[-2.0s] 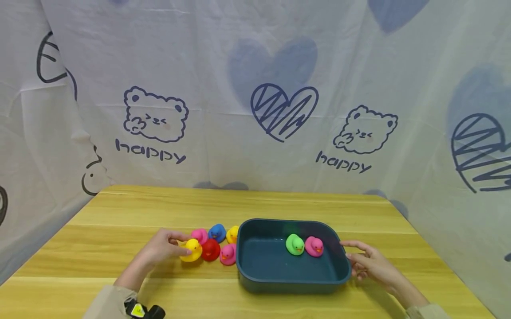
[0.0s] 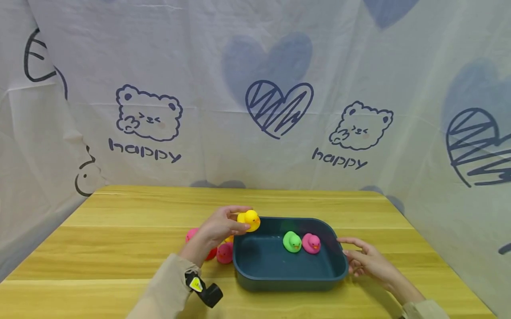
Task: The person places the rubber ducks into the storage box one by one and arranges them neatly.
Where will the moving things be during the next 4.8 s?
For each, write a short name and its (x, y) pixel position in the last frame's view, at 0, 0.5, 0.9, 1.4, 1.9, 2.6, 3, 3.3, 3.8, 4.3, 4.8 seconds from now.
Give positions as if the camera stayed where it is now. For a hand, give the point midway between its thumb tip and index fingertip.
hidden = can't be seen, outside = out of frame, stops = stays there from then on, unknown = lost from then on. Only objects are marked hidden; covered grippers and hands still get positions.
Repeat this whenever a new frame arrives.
yellow rubber duck: (249, 222) (264, 223) (267, 224) (276, 229) (278, 233) (276, 238) (276, 240) stops
left hand: (250, 215) (262, 218) (265, 217) (269, 223) (271, 226) (269, 230) (268, 233) (267, 233) (267, 227) (264, 218) (254, 213)

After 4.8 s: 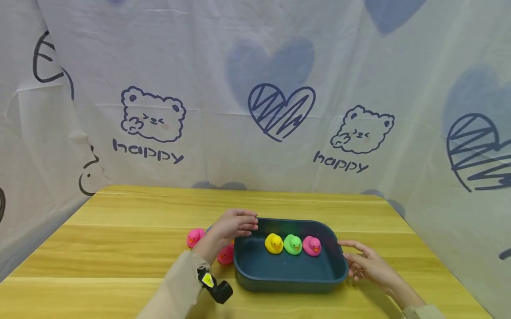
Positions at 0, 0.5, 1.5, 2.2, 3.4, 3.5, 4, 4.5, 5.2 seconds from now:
red rubber duck: (207, 246) (207, 246) (207, 246) (207, 246) (207, 250) (207, 250) (208, 250) (209, 249) (226, 227)
left hand: (255, 214) (241, 213) (218, 218) (207, 233) (209, 242) (209, 242) (210, 244) (211, 241) (225, 222)

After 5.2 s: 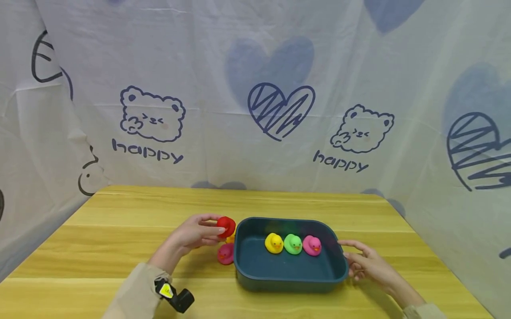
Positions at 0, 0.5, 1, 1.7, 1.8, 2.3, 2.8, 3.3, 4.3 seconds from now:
red rubber duck: (226, 227) (238, 219) (251, 219) (262, 223) (264, 224) (265, 223) (264, 224) (258, 226) (255, 232)
left hand: (225, 222) (238, 216) (250, 215) (261, 221) (261, 222) (263, 221) (261, 219) (259, 223) (256, 228)

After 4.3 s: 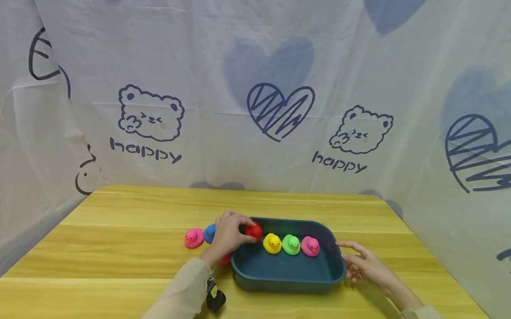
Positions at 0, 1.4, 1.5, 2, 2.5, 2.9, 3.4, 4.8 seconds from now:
red rubber duck: (253, 232) (254, 244) stops
left hand: (255, 229) (253, 228) (251, 225) (236, 219) (225, 226) (221, 235) (221, 242) (224, 248)

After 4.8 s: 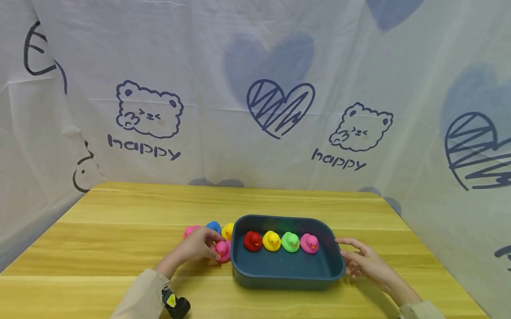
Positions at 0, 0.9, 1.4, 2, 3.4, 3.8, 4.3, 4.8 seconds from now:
pink rubber duck: (223, 251) (217, 250) (218, 242) (227, 226) (270, 225) (283, 230) (296, 234) (309, 241)
left hand: (223, 245) (216, 246) (217, 239) (228, 226) (270, 223) (284, 228) (297, 233) (305, 235)

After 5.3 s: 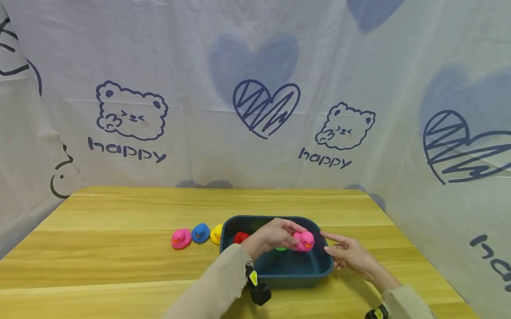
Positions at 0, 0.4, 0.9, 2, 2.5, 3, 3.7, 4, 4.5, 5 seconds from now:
pink rubber duck: (303, 241) (303, 248) (307, 253) (309, 264) stops
left hand: (299, 234) (298, 239) (299, 245) (296, 252) (299, 250) (298, 239) (280, 229) (268, 223) (243, 216) (220, 214)

